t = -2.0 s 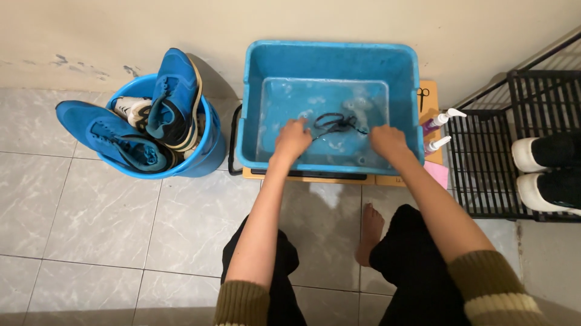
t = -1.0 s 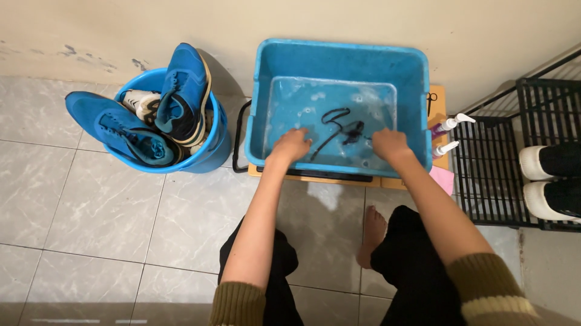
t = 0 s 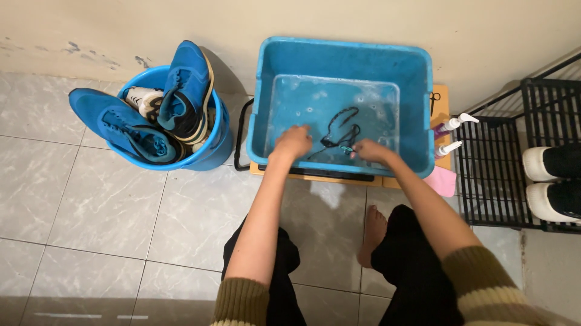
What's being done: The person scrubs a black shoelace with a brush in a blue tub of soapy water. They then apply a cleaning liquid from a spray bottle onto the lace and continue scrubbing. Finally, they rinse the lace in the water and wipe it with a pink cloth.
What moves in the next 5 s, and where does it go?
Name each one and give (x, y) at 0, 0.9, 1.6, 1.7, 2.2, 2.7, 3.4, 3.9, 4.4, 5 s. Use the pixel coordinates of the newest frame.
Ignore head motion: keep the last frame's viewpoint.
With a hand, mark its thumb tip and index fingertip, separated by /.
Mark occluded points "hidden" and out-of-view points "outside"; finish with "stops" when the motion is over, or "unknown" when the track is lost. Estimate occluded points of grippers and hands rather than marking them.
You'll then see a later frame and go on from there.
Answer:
black shoelace: (339, 133) (341, 90) (343, 116) (334, 106) (344, 110) (328, 112) (339, 127) (347, 128) (367, 127) (364, 89)
green and black toothbrush: (346, 149) (382, 87) (389, 127) (394, 129) (395, 129) (421, 99) (419, 182) (418, 185) stops
left hand: (309, 138)/(308, 130) (343, 101)/(333, 81) (333, 101)/(336, 104) (335, 102)/(338, 103) (334, 106)/(342, 98) (333, 112)/(339, 106) (339, 112)/(347, 103) (348, 116)/(354, 105) (370, 120)/(372, 100) (313, 122)/(323, 109)
right hand: (354, 147)/(354, 154) (398, 95)/(393, 110) (411, 131)/(411, 131) (412, 133)/(410, 127) (411, 136)/(409, 132) (427, 120)/(431, 115) (415, 186)/(421, 188) (413, 180)/(419, 183) (362, 144)/(369, 126) (392, 71)/(376, 76)

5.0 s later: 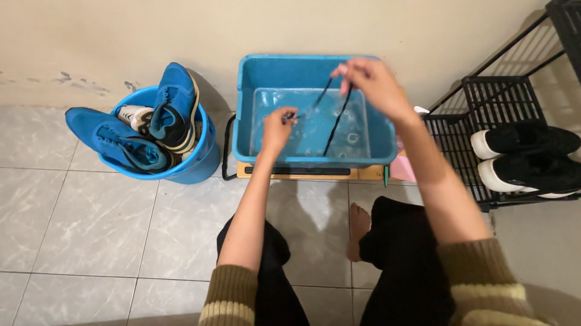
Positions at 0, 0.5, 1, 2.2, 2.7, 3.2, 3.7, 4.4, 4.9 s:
black shoelace: (327, 89) (316, 47) (313, 87) (319, 98) (325, 121) (315, 116) (339, 110) (323, 114) (328, 110)
left hand: (288, 124)/(296, 111) (312, 120)/(300, 90) (316, 98)/(325, 109) (298, 81)/(316, 85) (325, 97)/(330, 111) (278, 87)/(284, 97) (334, 106)/(339, 110) (314, 93)/(318, 104) (320, 88)/(324, 100)
right hand: (343, 69)/(332, 75) (331, 10)/(315, 13) (335, 49)/(324, 54) (358, 106)/(353, 106) (318, 132)/(316, 114) (340, 114)/(338, 118) (331, 105)/(331, 102) (333, 107)/(334, 108) (335, 100)/(327, 113)

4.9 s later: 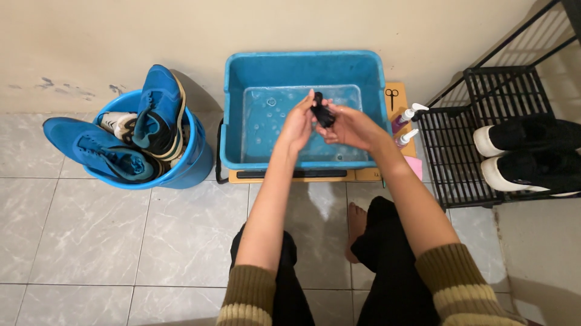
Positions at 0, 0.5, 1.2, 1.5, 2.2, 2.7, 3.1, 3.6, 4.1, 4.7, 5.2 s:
black shoelace: (322, 112) (312, 107) (311, 112) (312, 111) (313, 115) (308, 116) (305, 115) (323, 119) (328, 120) (322, 116) (289, 109)
pink cloth: (413, 168) (413, 168) (413, 168) (413, 168) (413, 168) (413, 168) (410, 159) (389, 108) (325, 116) (331, 111) (356, 110)
left hand: (313, 88)/(318, 101) (306, 95)/(315, 107) (304, 102)/(311, 108) (303, 97)/(311, 109) (304, 97)/(310, 110) (301, 101)/(306, 110) (297, 100)/(302, 108) (319, 102)/(323, 108) (325, 97)/(328, 103) (321, 95)/(323, 99) (284, 92)/(290, 97)
right hand: (330, 101)/(321, 116) (319, 120)/(322, 114) (326, 119)/(325, 117) (350, 98)/(356, 102) (418, 104)/(413, 94) (405, 182)/(417, 159) (414, 172)/(414, 165) (400, 107)/(399, 94) (330, 117)/(340, 113) (349, 102)/(340, 102) (395, 86)/(380, 85)

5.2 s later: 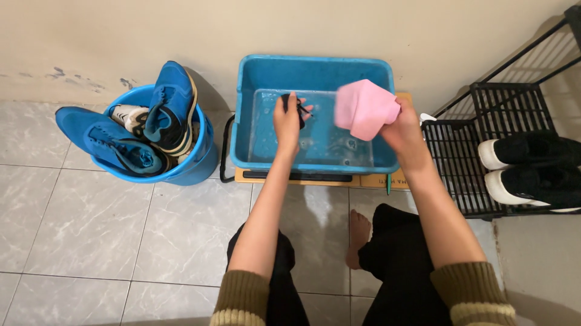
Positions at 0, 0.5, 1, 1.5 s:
black shoelace: (296, 110) (324, 111) (320, 115) (327, 115)
pink cloth: (366, 109) (346, 107) (342, 117) (355, 111)
left hand: (292, 94)/(297, 100) (341, 106)/(332, 109) (329, 104)/(328, 111) (317, 102)/(332, 103)
right hand: (399, 95)/(385, 93) (369, 92)/(368, 83) (356, 115)/(350, 101) (369, 94)/(366, 88)

